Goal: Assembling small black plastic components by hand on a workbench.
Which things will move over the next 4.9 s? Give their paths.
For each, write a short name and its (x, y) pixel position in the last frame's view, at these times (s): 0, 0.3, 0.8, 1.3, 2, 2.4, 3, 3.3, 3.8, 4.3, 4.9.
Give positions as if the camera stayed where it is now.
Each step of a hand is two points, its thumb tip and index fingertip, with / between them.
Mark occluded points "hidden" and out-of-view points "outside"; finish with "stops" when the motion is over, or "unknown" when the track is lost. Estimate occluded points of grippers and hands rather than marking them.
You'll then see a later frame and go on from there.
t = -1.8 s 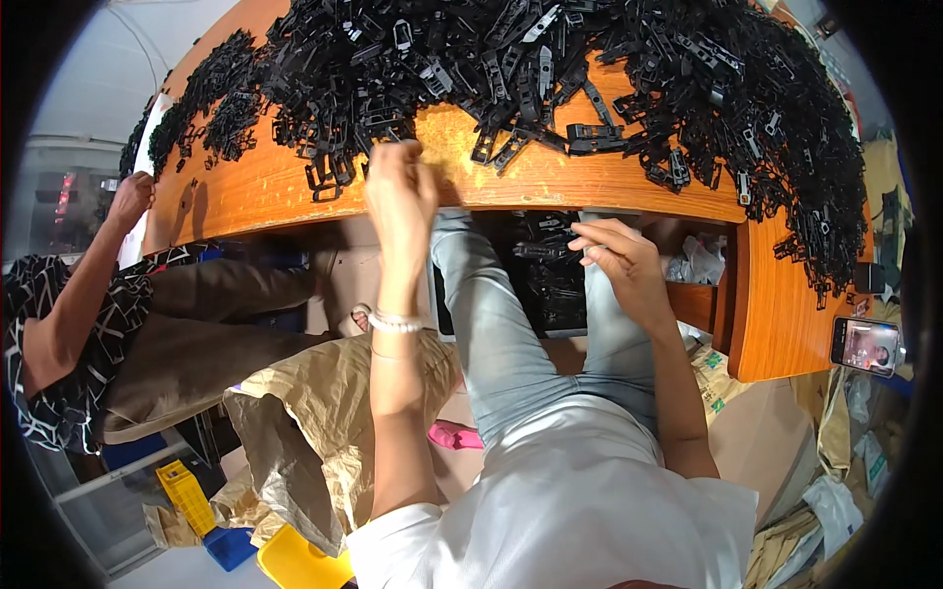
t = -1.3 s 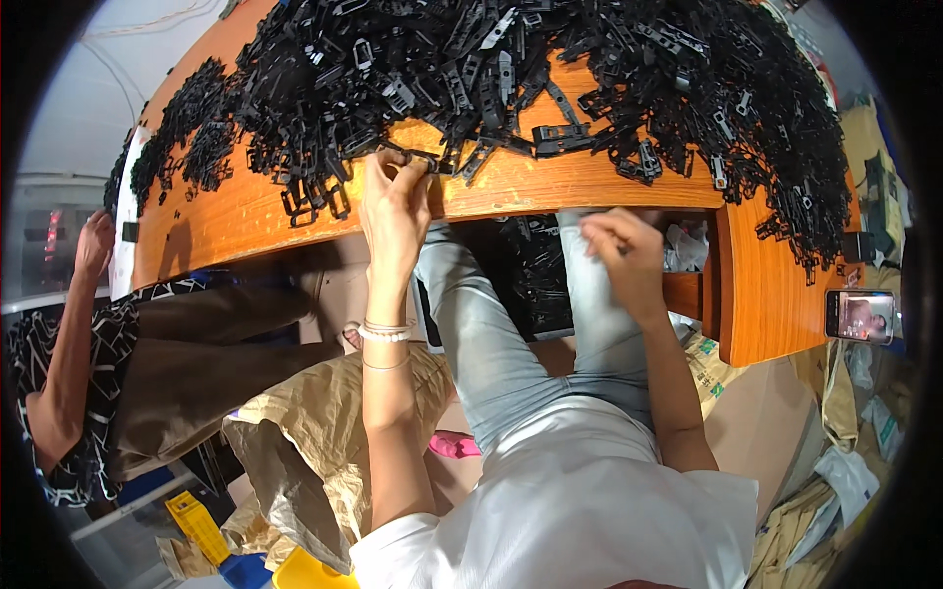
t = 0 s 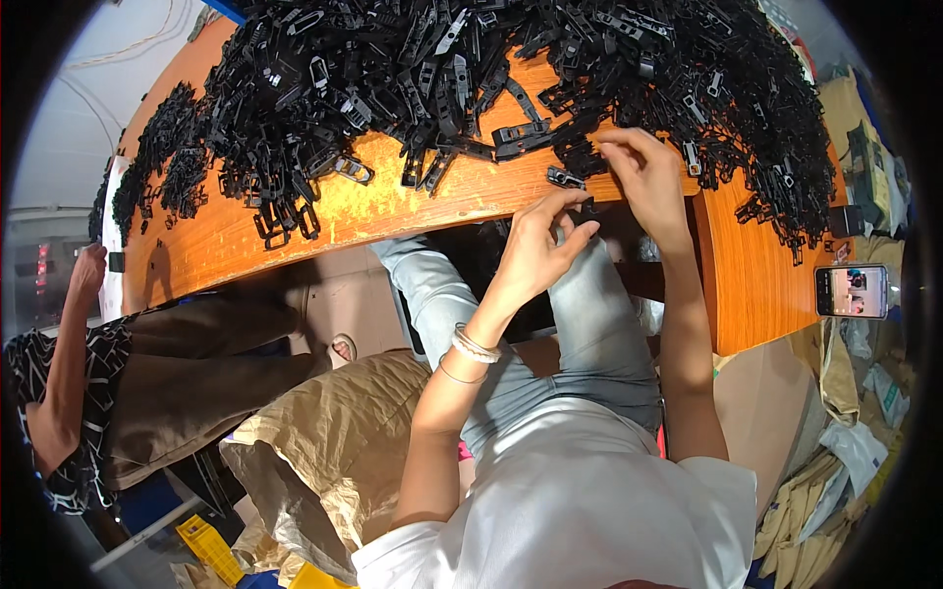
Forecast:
black plastic rectangular frame: (584, 208) (580, 206) (565, 240) (547, 235) (545, 234) (542, 243) (582, 224) (561, 219) (560, 221) (548, 225) (536, 233)
small black plastic insert: hidden hidden (583, 221) (579, 212) (564, 232) hidden hidden hidden hidden hidden hidden
black plastic lever: (523, 146) (523, 146) (523, 146) (523, 146) (523, 146) (523, 146) (533, 142) (542, 143) (541, 206) (529, 223) hidden
left hand: (593, 227)/(584, 193) (586, 225)/(580, 195) (550, 211)/(588, 217) (542, 218)/(554, 195) (552, 250)/(528, 188) (548, 260)/(516, 184) (516, 169)/(512, 150) (513, 165)/(512, 156) (515, 198)/(532, 207) (562, 233)/(556, 229) (494, 78)/(495, 81)
right hand: (602, 150)/(603, 143) (599, 139)/(596, 132) (606, 218)/(594, 224) (601, 218)/(596, 216) (582, 238)/(583, 231) (572, 251)/(570, 243) (609, 230)/(601, 227) (581, 227)/(577, 219) (584, 231)/(581, 222) (578, 235)/(581, 225) (565, 236)/(559, 219)

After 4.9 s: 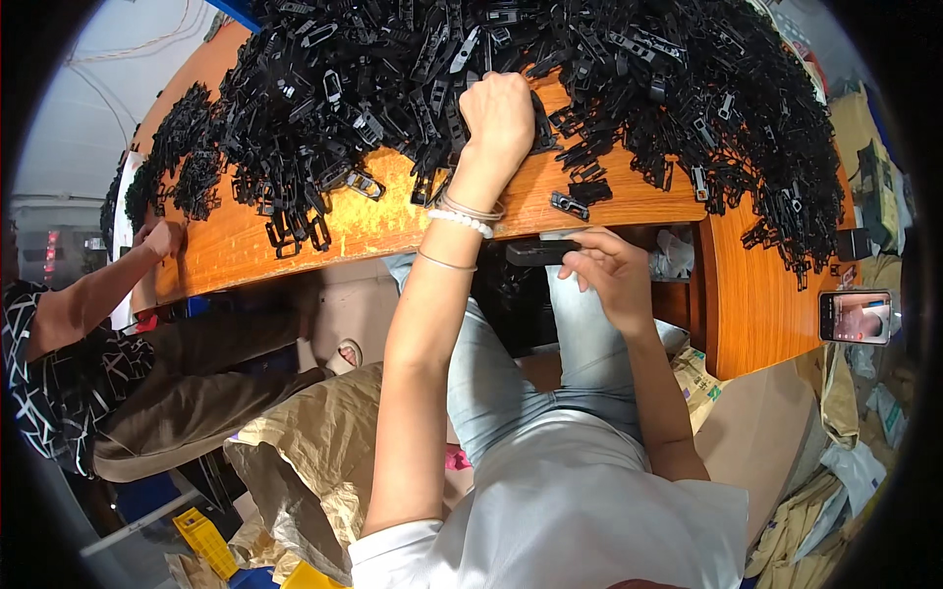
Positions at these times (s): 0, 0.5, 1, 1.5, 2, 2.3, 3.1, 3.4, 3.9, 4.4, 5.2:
black plastic rectangular frame: (542, 253) (549, 243) (546, 268) (523, 276) hidden hidden hidden hidden hidden hidden hidden
black plastic slotted plate: hidden (523, 123) (537, 246) (519, 266) hidden hidden hidden hidden hidden hidden hidden
black plastic rectangular frame: (364, 186) (364, 186) (364, 186) (364, 186) (366, 178) (446, 210) (562, 241) (554, 247) (577, 251) (584, 254) (566, 245)
small black plastic insert: hidden hidden hidden hidden hidden (588, 155) (584, 213) (576, 242) hidden hidden hidden
black plastic lever: (544, 144) (544, 144) (544, 144) (544, 144) (544, 144) (544, 144) (544, 144) (544, 144) (544, 144) (534, 140) (543, 236)
left hand: (505, 95)/(506, 98) (503, 143)/(499, 136) (538, 283)/(536, 239) (514, 290)/(516, 264) (372, 193)/(372, 181) (449, 221)/(439, 215) (560, 257)/(542, 223) (557, 269)/(531, 224) (565, 268)/(569, 256) (511, 151)/(502, 141) (557, 259)/(553, 237)
right hand: (570, 257)/(565, 240) (572, 251)/(571, 232) (574, 271)/(574, 240) (557, 275)/(542, 252) (591, 241)/(582, 238) (615, 154)/(613, 146) (611, 229)/(606, 220) (592, 265)/(588, 252) (590, 264)/(582, 256) (612, 260)/(605, 251) (593, 254)/(594, 249)

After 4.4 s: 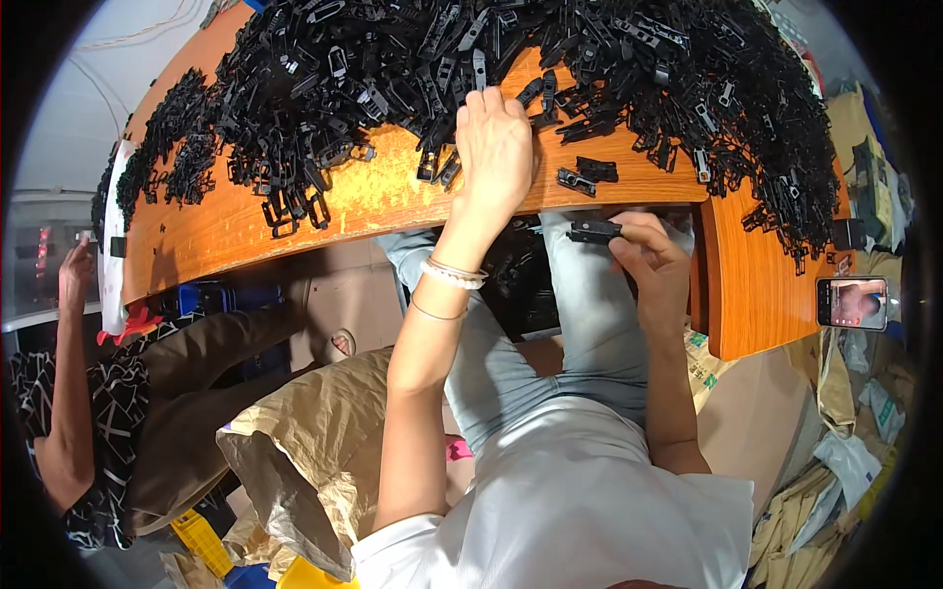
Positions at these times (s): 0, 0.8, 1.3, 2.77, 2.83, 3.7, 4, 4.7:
black plastic rectangular frame: (592, 231) (579, 219) (584, 220) (572, 239) (567, 238) (544, 271) (535, 266) hidden
black plastic lever: (541, 121) (551, 213) (559, 210) hidden hidden hidden hidden hidden
black plastic slotted plate: hidden hidden hidden (555, 209) (549, 210) (542, 248) (534, 254) hidden
left hand: (519, 130)/(510, 120) (567, 234)/(564, 212) (589, 211)/(591, 218) (542, 211)/(548, 188) (545, 227)/(550, 200) (552, 284)/(547, 238) (551, 291)/(552, 262) (350, 176)/(346, 162)
right hand: (620, 238)/(612, 229) (602, 230)/(603, 225) (606, 235)/(604, 213) (604, 240)/(583, 217) (599, 239)/(579, 218) (568, 263)/(571, 231) (568, 266)/(559, 234) (606, 220)/(600, 213)

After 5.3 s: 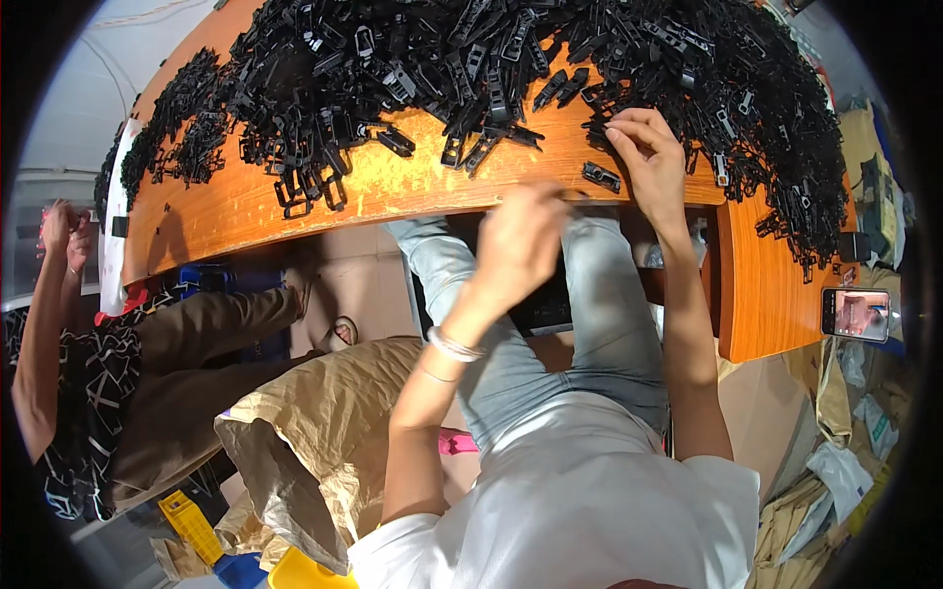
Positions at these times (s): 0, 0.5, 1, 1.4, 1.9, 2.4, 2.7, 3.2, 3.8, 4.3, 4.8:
black plastic rectangular frame: (567, 194) (601, 196) (589, 210) (652, 215) (639, 195) (624, 191) (605, 189) (639, 175) (630, 189) (627, 172) (602, 204)
small black plastic insert: (603, 135) (641, 130) (602, 208) hidden hidden hidden hidden hidden hidden hidden hidden
black plastic slotted plate: hidden hidden hidden hidden hidden hidden hidden hidden hidden (610, 118) (599, 178)
left hand: (552, 215)/(554, 202) (601, 208)/(598, 181) (591, 227)/(590, 193) (608, 122)/(604, 115) (587, 126)/(586, 114) (587, 199)/(601, 189) (612, 213)/(609, 204) (620, 147)/(621, 146) (613, 70)/(607, 67) (579, 115)/(587, 106) (583, 220)/(582, 172)
right hand: (612, 131)/(611, 127) (643, 132)/(640, 123) (611, 223)/(604, 208) (669, 217)/(660, 220) (654, 212)/(643, 211) (655, 196)/(643, 200) (634, 201)/(628, 195) (668, 184)/(652, 172) (658, 196)/(647, 185) (655, 183)/(647, 165) (638, 209)/(643, 171)

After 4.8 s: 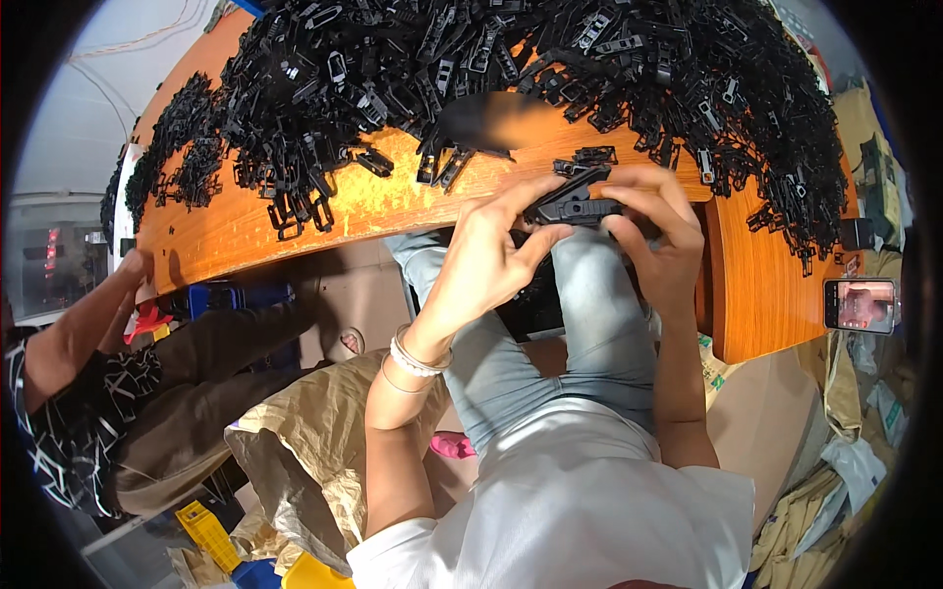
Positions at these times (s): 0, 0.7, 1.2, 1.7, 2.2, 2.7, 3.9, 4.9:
black plastic rectangular frame: (576, 212) (531, 270) hidden hidden hidden hidden hidden hidden
black plastic rectangular frame: (374, 162) (374, 162) (375, 155) (497, 171) (524, 167) (535, 184) (561, 196) (549, 215)
small black plastic insert: hidden hidden hidden (587, 135) (556, 132) (555, 174) hidden hidden
left hand: (557, 230)/(554, 181) (452, 217)/(453, 203) (386, 167)/(382, 161) (502, 184)/(493, 151) (529, 185)/(514, 153) (538, 199)/(526, 167) (523, 219)/(510, 186) (562, 218)/(558, 228)
right hand: (614, 215)/(617, 175) (559, 257)/(544, 242) (622, 158)/(616, 142) (603, 138)/(602, 129) (581, 135)/(578, 133) (573, 183)/(569, 175) (592, 189)/(577, 196) (576, 218)/(572, 198)

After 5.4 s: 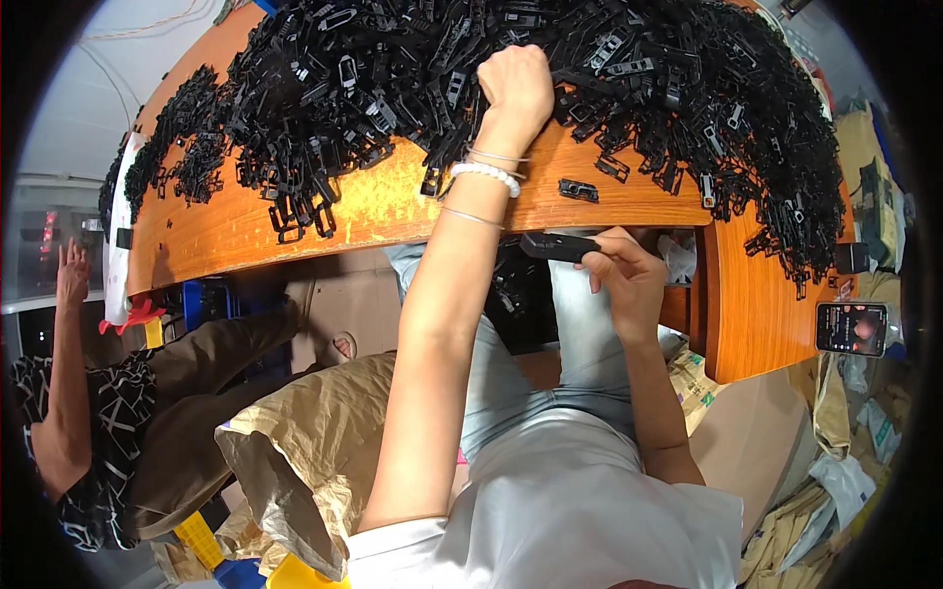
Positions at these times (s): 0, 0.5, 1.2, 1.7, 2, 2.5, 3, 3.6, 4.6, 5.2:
black plastic rectangular frame: (560, 247) (585, 224) (538, 252) (511, 281) hidden hidden hidden hidden hidden hidden
black plastic slotted plate: hidden (493, 132) (531, 234) hidden hidden hidden hidden hidden hidden hidden
black plastic rectangular frame: hidden hidden hidden (370, 157) (373, 152) (403, 170) (521, 237) (607, 220) (582, 195) (579, 201)
small black plastic insert: (611, 168) (611, 168) (611, 168) (611, 168) (611, 168) (615, 167) (545, 226) hidden hidden hidden
left hand: (529, 71)/(524, 71) (484, 120)/(509, 121) (536, 270)/(539, 232) (476, 240)/(481, 225) (362, 162)/(358, 148) (413, 184)/(405, 167) (537, 249)/(529, 213) (524, 125)/(522, 125) (550, 202)/(556, 190) (563, 206)/(570, 195)
right hand: (588, 255)/(583, 247) (610, 236)/(603, 227) (563, 255)/(558, 215) (545, 272)/(529, 256) (544, 273)/(528, 260) (631, 171)/(632, 164) (561, 244)/(556, 229) (628, 223)/(618, 221) (614, 191)/(595, 197) (609, 198)/(597, 199)

